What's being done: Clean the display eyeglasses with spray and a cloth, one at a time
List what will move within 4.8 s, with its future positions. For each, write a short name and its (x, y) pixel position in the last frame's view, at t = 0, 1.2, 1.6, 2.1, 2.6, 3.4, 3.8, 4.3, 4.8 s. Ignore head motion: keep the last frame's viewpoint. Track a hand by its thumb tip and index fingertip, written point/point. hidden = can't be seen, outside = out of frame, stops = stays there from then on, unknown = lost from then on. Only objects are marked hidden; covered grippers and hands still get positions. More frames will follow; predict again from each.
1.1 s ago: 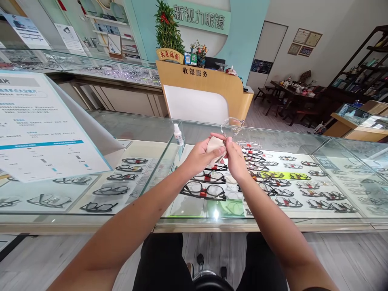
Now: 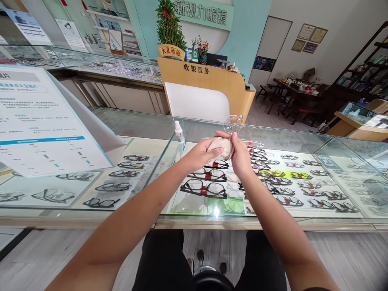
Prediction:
clear-framed eyeglasses: (232, 129) (240, 131) (235, 138) (228, 144) (215, 125) stops
left hand: (228, 150)/(226, 147) (190, 148)/(183, 149) (203, 133)/(200, 128) (226, 154)/(219, 126) (210, 132)/(191, 113) (210, 132)/(193, 112) (214, 135)/(195, 113) stops
right hand: (233, 130)/(214, 135) (245, 128)/(223, 134) (239, 129)/(220, 148) (235, 139)/(224, 164) (242, 133)/(243, 124) (232, 133)/(240, 118) (226, 135)/(237, 121) stops

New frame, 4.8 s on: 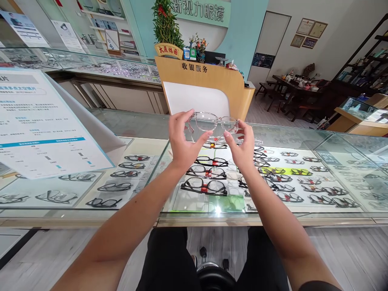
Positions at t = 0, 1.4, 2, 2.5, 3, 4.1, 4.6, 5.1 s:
clear-framed eyeglasses: (216, 123) (217, 123) (216, 124) (218, 127) (219, 127) (216, 132) (217, 132) (217, 137)
left hand: (211, 132)/(195, 111) (211, 132)/(196, 112) (210, 133)/(193, 112) (211, 134)/(194, 112) (212, 134)/(196, 113) (218, 142)/(210, 119) (217, 142)/(211, 118) (218, 147)/(213, 123)
right hand: (225, 133)/(236, 120) (227, 133)/(238, 120) (229, 134)/(241, 118) (243, 126)/(237, 123) (243, 125)/(235, 123) (227, 135)/(223, 135) (227, 135)/(224, 138) (224, 141)/(223, 144)

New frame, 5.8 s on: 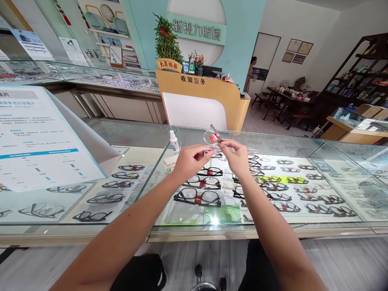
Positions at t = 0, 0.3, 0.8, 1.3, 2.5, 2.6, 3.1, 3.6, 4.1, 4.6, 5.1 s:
clear-framed eyeglasses: (213, 139) (211, 137) (208, 139) (212, 149) hidden hidden hidden hidden (215, 149) stops
dark-framed eyeglasses with yellow tag: (215, 155) (215, 155) (215, 155) (215, 155) (214, 145) (214, 142) (212, 143) (209, 144) stops
left hand: (211, 151)/(212, 153) (211, 148)/(212, 146) (208, 145)/(208, 144) (205, 157)/(205, 159) (210, 150)/(215, 148) (210, 148)/(216, 145) (209, 146)/(208, 142) (212, 147)/(210, 147) (208, 143)/(206, 144) stops
right hand: (220, 145)/(217, 147) (215, 147)/(212, 147) (210, 152)/(205, 150) (227, 145)/(226, 149) (220, 147)/(218, 151) (217, 148)/(216, 152) (215, 147)/(214, 153) (211, 150)/(211, 156) (228, 140)/(225, 139) (232, 138)/(234, 132) (215, 148)/(212, 140)

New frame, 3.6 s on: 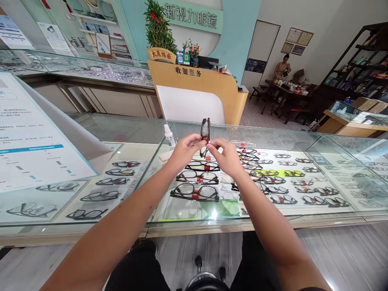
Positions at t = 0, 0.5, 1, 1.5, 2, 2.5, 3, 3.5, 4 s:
dark-framed eyeglasses with yellow tag: (206, 137) (204, 135) (206, 136) (204, 136) (191, 125) (205, 134) (205, 134) (210, 134) (213, 132)
left hand: (208, 141)/(207, 141) (204, 137)/(202, 138) (206, 139)/(205, 139) (206, 140)/(203, 139) (195, 130)/(191, 132) (207, 141)/(204, 138) (207, 142)/(202, 138) (191, 133)/(183, 128) (180, 141)/(173, 135)
right hand: (207, 144)/(208, 151) (225, 134)/(222, 133) (229, 132)/(231, 125) (212, 142)/(208, 133) (218, 141)/(218, 137) (201, 152)/(203, 137) (201, 151)/(200, 140) (205, 145)/(205, 139) (206, 143)/(207, 138)

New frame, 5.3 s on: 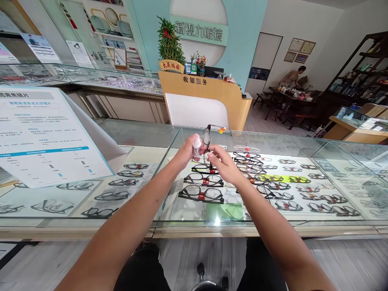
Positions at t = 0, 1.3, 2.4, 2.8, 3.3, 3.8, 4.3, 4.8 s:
beige cleaning cloth: (178, 160) (178, 160) (181, 157) (184, 154) (197, 142) (205, 143) stops
small white spray bottle: (196, 146) (177, 141) (179, 139) stops
dark-framed eyeglasses with yellow tag: (208, 144) (220, 138) (220, 139) (219, 139) (210, 144) stops
left hand: (199, 130)/(201, 149) (183, 141)/(180, 141) unknown
right hand: (207, 154)/(203, 153) (221, 142)/(215, 140) (220, 142)/(215, 141) (218, 144)/(214, 143) (210, 150)/(206, 151) (209, 150)/(207, 153) (208, 151)/(204, 155) (208, 152)/(204, 155)

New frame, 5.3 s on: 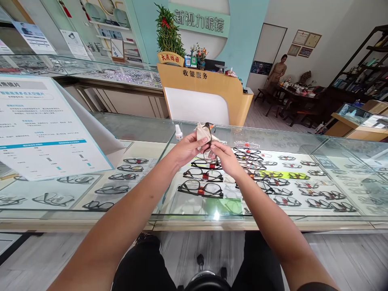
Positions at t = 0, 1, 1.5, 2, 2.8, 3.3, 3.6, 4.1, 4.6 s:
left hand: (209, 139)/(207, 139) (212, 138)/(210, 137) (203, 129)/(204, 137) (209, 141)/(211, 136) (211, 142)/(206, 145) (209, 134)/(204, 140) (201, 128)/(203, 134) (205, 133)/(201, 141) (202, 128)/(205, 127)
right hand: (209, 146)/(208, 154) (206, 147)/(201, 156) (205, 146)/(201, 155) (209, 144)/(206, 154) (209, 144)/(207, 155) (205, 146)/(201, 157) (207, 145)/(203, 156) (204, 147)/(202, 159) (215, 140)/(210, 150)

